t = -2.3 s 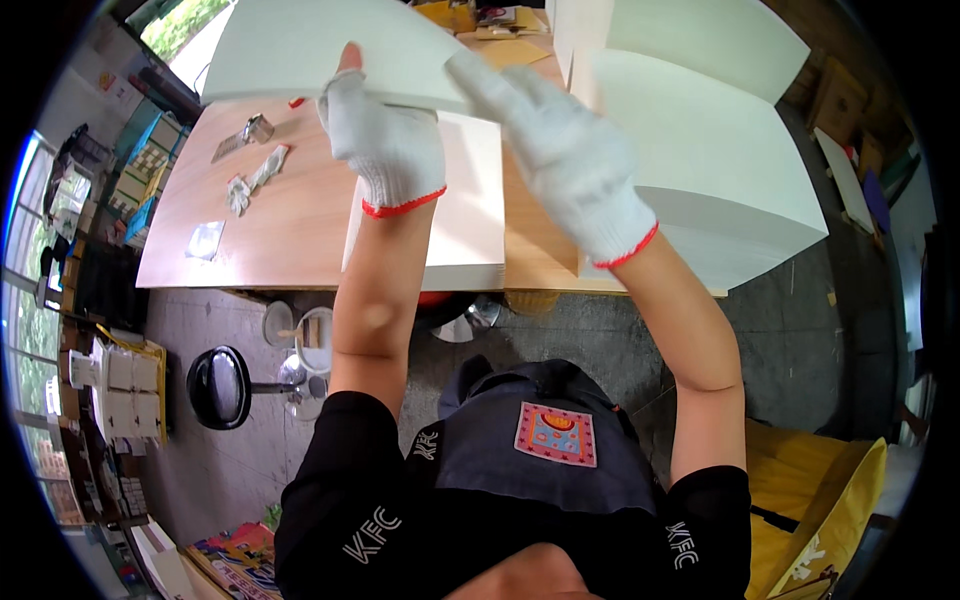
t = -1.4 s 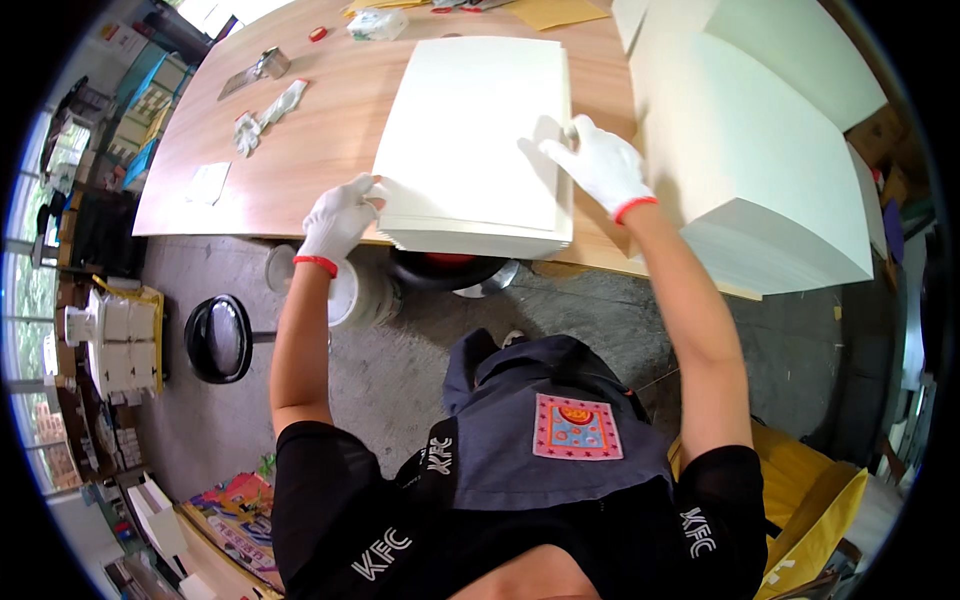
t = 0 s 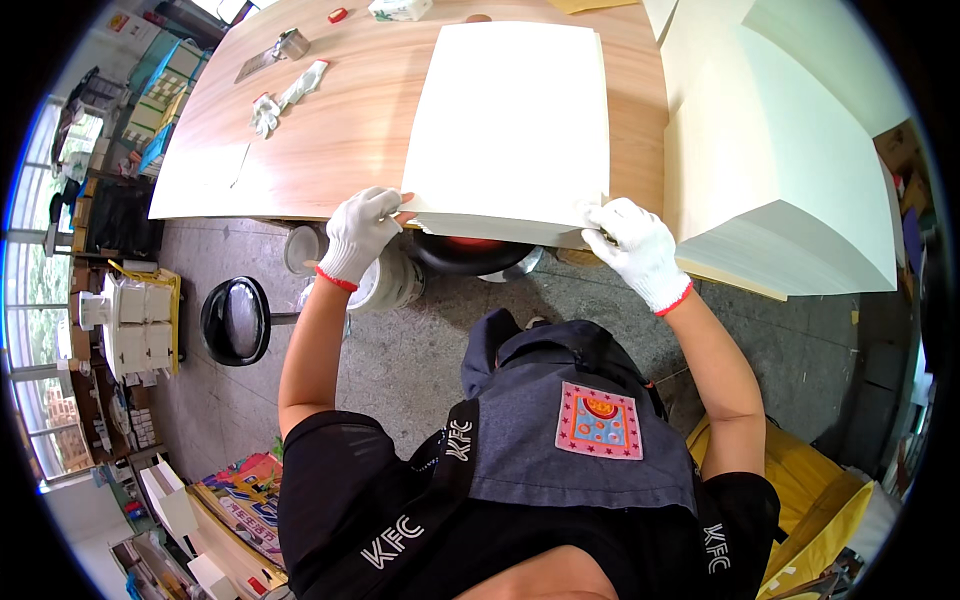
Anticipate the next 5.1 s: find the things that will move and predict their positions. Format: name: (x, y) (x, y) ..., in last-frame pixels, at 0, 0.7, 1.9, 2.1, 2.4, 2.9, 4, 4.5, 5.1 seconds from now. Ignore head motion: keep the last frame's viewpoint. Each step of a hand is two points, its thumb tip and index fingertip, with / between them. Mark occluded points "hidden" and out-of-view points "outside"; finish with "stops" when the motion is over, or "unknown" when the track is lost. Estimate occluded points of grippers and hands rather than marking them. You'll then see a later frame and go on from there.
batch of white paper sheets: (510, 117) (521, 114) (631, 119) stops
left hand: (410, 216)/(394, 210) (410, 220)/(402, 199) (862, 219)/(871, 220) (865, 214)/(870, 216) (882, 230)/(875, 219) (875, 229)/(882, 212) (880, 225)/(883, 214) (867, 237)/(868, 215) (865, 233)/(863, 213)
right hand: (590, 230)/(581, 210) (598, 253)/(585, 222) (898, 226)/(889, 239) (903, 232)/(882, 240) stops

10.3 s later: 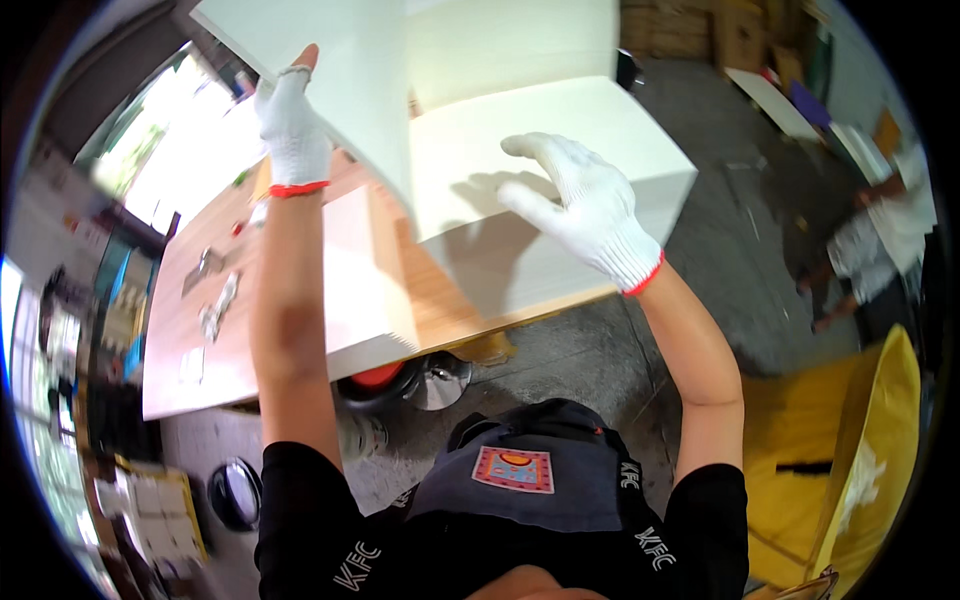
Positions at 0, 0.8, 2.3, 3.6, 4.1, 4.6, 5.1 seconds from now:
batch of white paper sheets: (342, 67) (285, 188) (317, 252) (318, 288) (317, 289) (318, 287) (324, 284)
left hand: (294, 66)/(297, 49) (232, 216)/(234, 191) (271, 325)/(268, 312) (298, 376)/(288, 373) stops
right hand: (502, 196)/(517, 150) (442, 263)/(430, 201) (367, 245)/(373, 223) (407, 339)/(381, 317) (407, 339)/(381, 317) (406, 340)/(379, 319) (417, 349)/(382, 320)

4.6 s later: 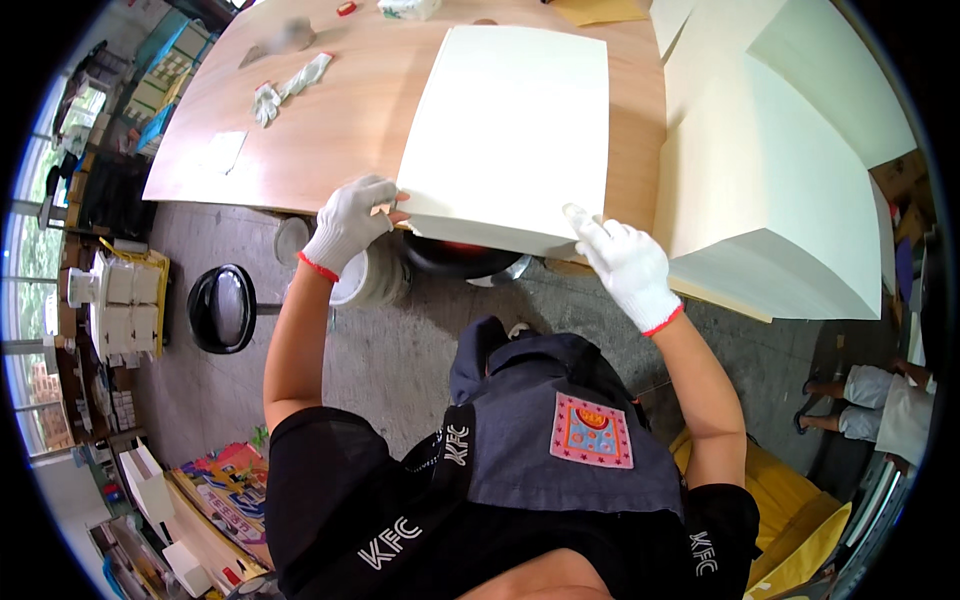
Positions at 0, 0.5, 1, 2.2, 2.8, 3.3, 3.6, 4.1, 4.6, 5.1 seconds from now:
batch of white paper sheets: (513, 123) (517, 122) (577, 116) stops
batch of white paper sheets: (795, 162) (795, 162) (795, 162) (784, 137) stops
left hand: (401, 215)/(400, 199) (400, 210)/(391, 203) (426, 171)/(424, 147) (862, 246)/(861, 245) (859, 261)/(866, 244) (850, 268)/(859, 249) (862, 251)/(869, 246) (852, 267)/(857, 246) (860, 259)/(860, 247) (860, 260)/(862, 249)
right hand: (581, 246)/(569, 208) (575, 258)/(568, 209) (700, 289)/(718, 241) (893, 269)/(871, 269) stops

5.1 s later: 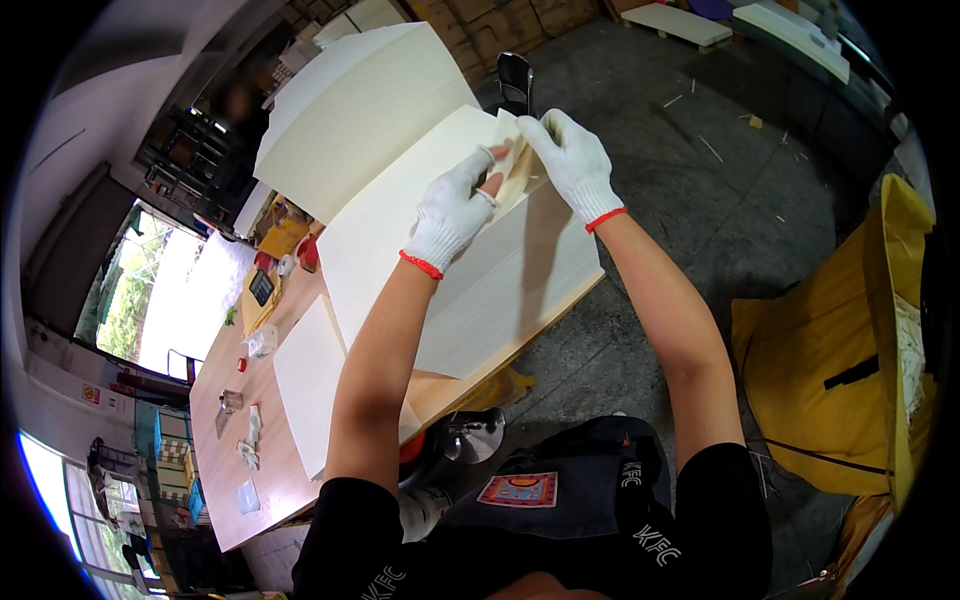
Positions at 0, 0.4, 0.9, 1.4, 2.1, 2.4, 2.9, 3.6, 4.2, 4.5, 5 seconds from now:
left hand: (500, 180)/(503, 164) (513, 190)/(504, 170) (506, 186)/(503, 163) (491, 173)/(506, 156) (513, 191)/(507, 163) (493, 174)/(503, 156) (515, 193)/(505, 172) (498, 179)/(505, 164) (504, 179)/(506, 163) (511, 189)/(507, 171) (504, 206)/(516, 159)
right hand: (525, 121)/(545, 145) (526, 121)/(545, 143) (535, 122)/(555, 141) (529, 141)/(552, 143) (538, 124)/(551, 146) (533, 124)/(550, 150) (535, 126)/(551, 149) (535, 126)/(551, 149) (538, 125)/(552, 152) (538, 125)/(552, 150) (552, 123)/(563, 140)

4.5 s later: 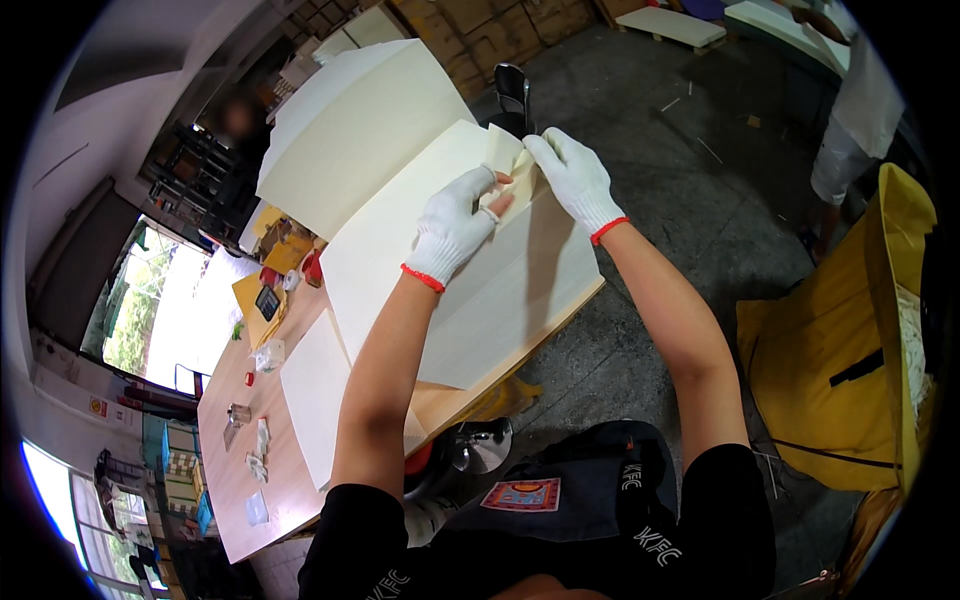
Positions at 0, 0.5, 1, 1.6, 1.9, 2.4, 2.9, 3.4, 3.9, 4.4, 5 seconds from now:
batch of white paper sheets: (408, 226) (405, 229) (316, 227) (241, 337) (201, 391) (269, 399) (301, 418) (299, 426) (298, 426) (298, 426) (307, 411)
left hand: (506, 202)/(502, 184) (500, 219)/(510, 172) (302, 182)/(300, 188) (218, 370)/(215, 350) (213, 386)/(212, 368) (265, 441)/(251, 427) (330, 475)/(321, 462) (338, 485)/(326, 481) (335, 486)/(324, 491) stops
right hand: (530, 137)/(546, 161) (544, 134)/(556, 151) (390, 308)/(389, 264) (391, 366)/(364, 311) (305, 382)/(264, 347) (300, 366)/(293, 340) (360, 402)/(367, 370) (404, 426)/(384, 413) (404, 428)/(393, 416) (400, 428)/(387, 422) (410, 437)/(386, 431)

